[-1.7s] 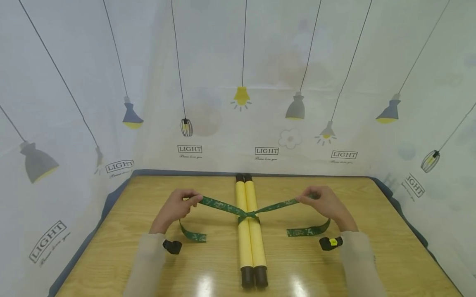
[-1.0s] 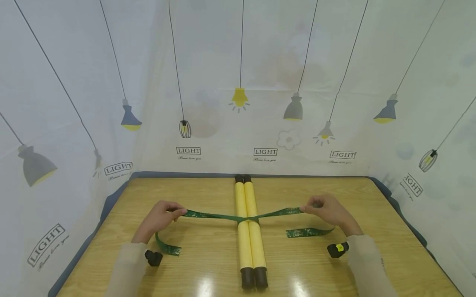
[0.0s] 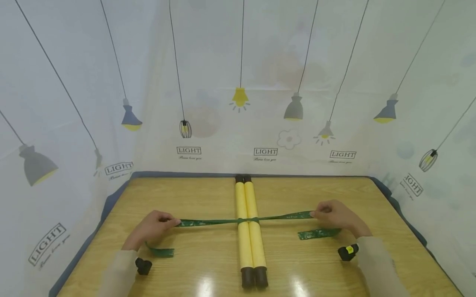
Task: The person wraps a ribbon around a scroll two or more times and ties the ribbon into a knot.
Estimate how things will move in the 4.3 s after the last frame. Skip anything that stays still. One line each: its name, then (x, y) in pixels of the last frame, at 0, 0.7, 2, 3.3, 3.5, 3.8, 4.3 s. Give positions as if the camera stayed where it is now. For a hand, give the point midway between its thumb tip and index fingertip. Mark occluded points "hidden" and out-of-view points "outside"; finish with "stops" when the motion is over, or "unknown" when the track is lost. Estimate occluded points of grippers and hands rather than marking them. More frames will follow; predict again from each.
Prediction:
left hand: (183, 220) (151, 220) (185, 218) (205, 219) (207, 218) (209, 216) (223, 212)
right hand: (310, 211) (340, 209) (337, 205) (320, 218) (319, 215) (318, 208) (316, 201)

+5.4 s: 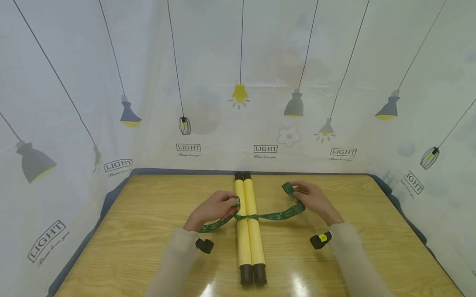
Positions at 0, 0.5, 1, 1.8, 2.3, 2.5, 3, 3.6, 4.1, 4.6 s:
green patterned ribbon: (247, 217) (247, 217) (247, 217) (247, 216) (247, 216) (246, 215) (244, 216) (238, 213) stops
left hand: (237, 202) (240, 201) (238, 201) (238, 200) (239, 199) (239, 199) (240, 200) (233, 192) (235, 199) (236, 205)
right hand: (289, 186) (274, 185) (254, 182) (250, 186) (247, 190) (241, 198) (240, 200) (241, 197) stops

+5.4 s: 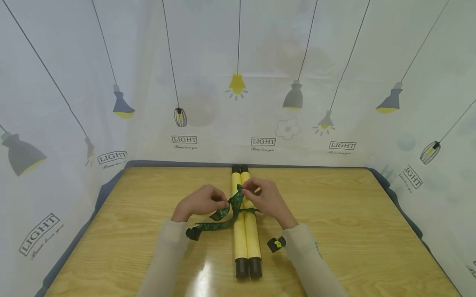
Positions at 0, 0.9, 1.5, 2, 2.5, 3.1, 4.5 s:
green patterned ribbon: (236, 205) (249, 206) (241, 208) (240, 209) (238, 208) (240, 210) (245, 211)
left hand: (230, 203) (252, 214) (241, 192) (240, 194) (234, 192) (231, 191) (219, 193)
right hand: (242, 188) (244, 187) (241, 188) (239, 190) (246, 195) (254, 215) (288, 224)

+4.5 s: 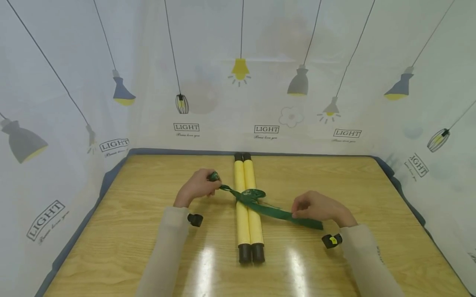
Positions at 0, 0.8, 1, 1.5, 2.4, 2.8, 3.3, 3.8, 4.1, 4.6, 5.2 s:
left hand: (222, 182) (229, 182) (227, 181) (245, 194) (251, 195) (251, 195) (250, 191) (248, 187) (248, 188) (251, 191) (228, 197)
right hand: (291, 212) (278, 195) (276, 198) (274, 196) (266, 182) (254, 188) (254, 186) (254, 184) (254, 187) (255, 192) (260, 185)

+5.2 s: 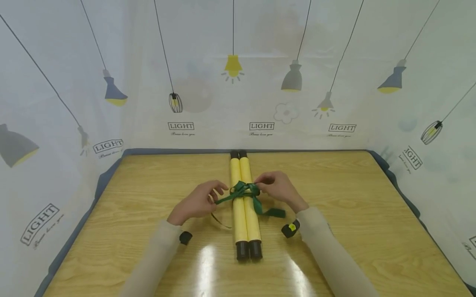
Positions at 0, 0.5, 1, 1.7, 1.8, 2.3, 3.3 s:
left hand: (224, 195) (233, 181) (235, 184) (228, 189) (224, 189) (217, 192) (216, 195)
right hand: (256, 183) (253, 185) (254, 185) (259, 184) (262, 185) (276, 189) (285, 191)

